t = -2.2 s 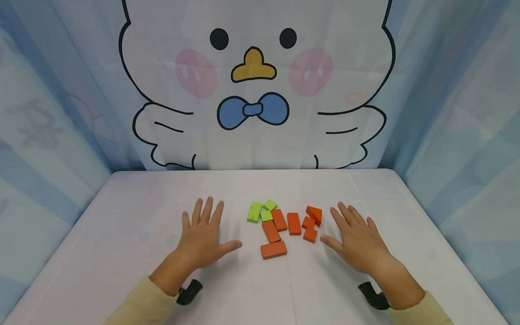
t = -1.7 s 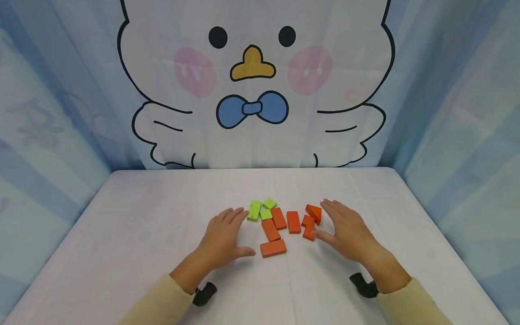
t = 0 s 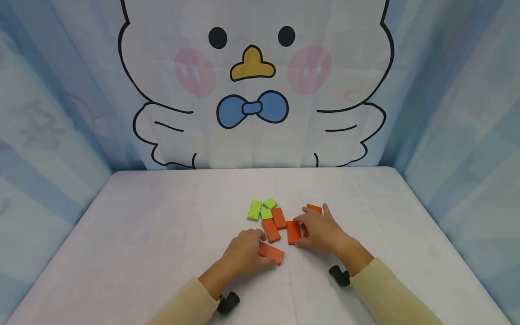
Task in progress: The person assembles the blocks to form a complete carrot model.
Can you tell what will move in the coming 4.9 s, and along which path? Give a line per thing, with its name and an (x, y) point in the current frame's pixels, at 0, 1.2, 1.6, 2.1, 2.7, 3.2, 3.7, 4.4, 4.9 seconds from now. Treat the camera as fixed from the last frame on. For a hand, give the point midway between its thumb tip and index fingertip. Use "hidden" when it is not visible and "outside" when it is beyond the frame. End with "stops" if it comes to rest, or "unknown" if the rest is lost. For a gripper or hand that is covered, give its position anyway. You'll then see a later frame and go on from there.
orange rectangular block: (272, 254) (281, 259) (289, 263) (299, 263) (298, 266) stops
orange rectangular block: (293, 233) (296, 260) (302, 263) (312, 262) (311, 266) stops
left hand: (272, 251) (282, 258) (291, 261) (300, 261) (298, 265) stops
right hand: (296, 231) (297, 259) (305, 262) (314, 262) (312, 265) (312, 263) (298, 222) (281, 217) (286, 219)

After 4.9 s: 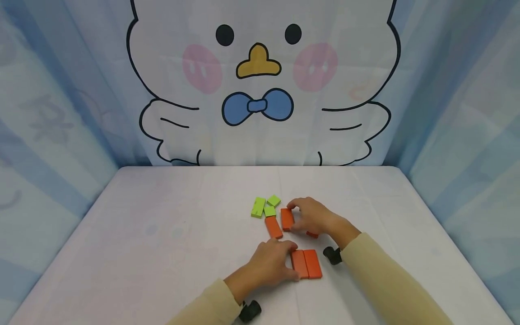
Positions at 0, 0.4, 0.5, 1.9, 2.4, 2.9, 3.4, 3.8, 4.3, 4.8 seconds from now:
orange rectangular block: (299, 265) (299, 265) (300, 264) (312, 264) (317, 263) stops
orange rectangular block: (313, 264) (313, 264) (313, 264) (326, 263) (330, 263) stops
orange rectangular block: (287, 219) (301, 223) (306, 228) (339, 262) (343, 262) stops
left hand: (300, 262) (300, 262) (300, 263) (313, 263) (318, 263) (320, 263) (319, 262) (320, 263) (315, 252) (265, 210)
right hand: (290, 217) (305, 223) (309, 227) (340, 261) (342, 261) (339, 262) (339, 261) (339, 261) (340, 262) (344, 260)

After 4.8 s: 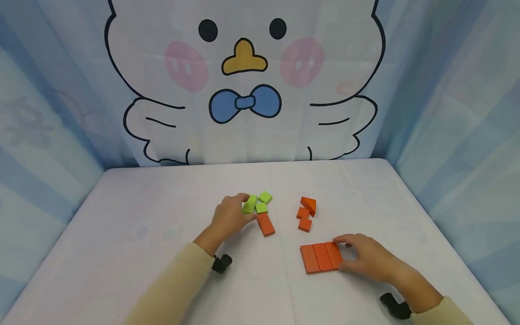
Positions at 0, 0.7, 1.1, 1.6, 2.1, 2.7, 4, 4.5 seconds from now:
green rectangular block: (250, 204) (249, 201) (248, 201) (250, 198) (306, 230) (309, 222) (317, 236) (317, 237)
small orange square block: (303, 213) (303, 213) (303, 213) (303, 213) (303, 213) (297, 202) (294, 199) (294, 199)
small orange square block: (305, 225) (305, 225) (305, 225) (305, 225) (305, 225) (304, 210) (301, 207) (301, 207)
left hand: (256, 207) (247, 203) (245, 203) (247, 201) (298, 227) (302, 219) (311, 233) (311, 234)

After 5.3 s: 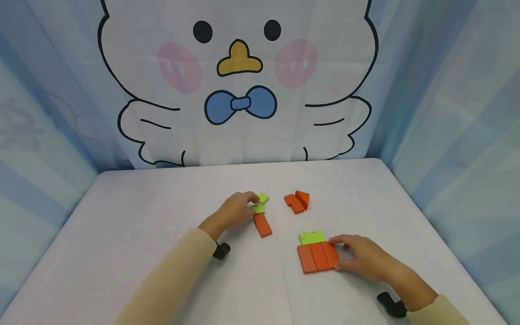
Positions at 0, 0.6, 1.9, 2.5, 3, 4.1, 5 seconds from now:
small green square block: (258, 209) (253, 208) (279, 218) (291, 227) (293, 229) (294, 230) (295, 233)
left hand: (259, 206) (257, 206) (282, 215) (293, 224) (296, 227) (296, 225) (263, 196)

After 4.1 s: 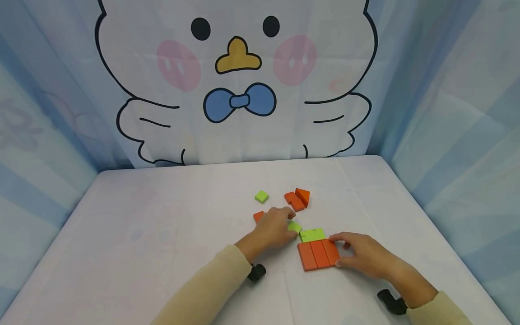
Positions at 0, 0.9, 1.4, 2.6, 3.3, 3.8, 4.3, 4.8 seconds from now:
small green square block: (262, 196) (262, 196) (264, 200) (317, 217) (320, 219) (326, 223) stops
left hand: (296, 223) (263, 194) (262, 197) (315, 215) (319, 215) (324, 218) (324, 219) (316, 211)

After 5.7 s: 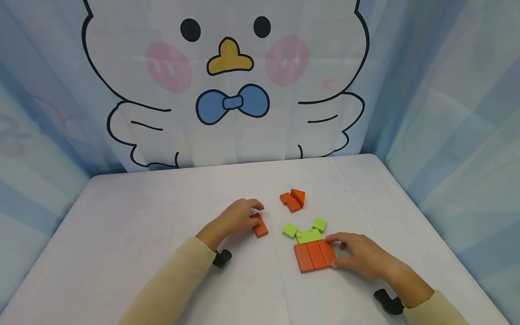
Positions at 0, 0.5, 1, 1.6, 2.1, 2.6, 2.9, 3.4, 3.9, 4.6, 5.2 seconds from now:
small orange square block: (286, 198) (286, 198) (288, 198) (278, 204) (269, 210) (269, 208) (267, 201) (283, 223) (301, 264) (314, 278) (314, 276)
small orange square block: (293, 206) (293, 206) (295, 205) (283, 212) (274, 218) stops
left hand: (264, 215) (284, 206) (294, 199) (283, 206) (275, 211) (268, 207) (268, 202) (281, 222) (299, 261) (315, 278) (315, 272)

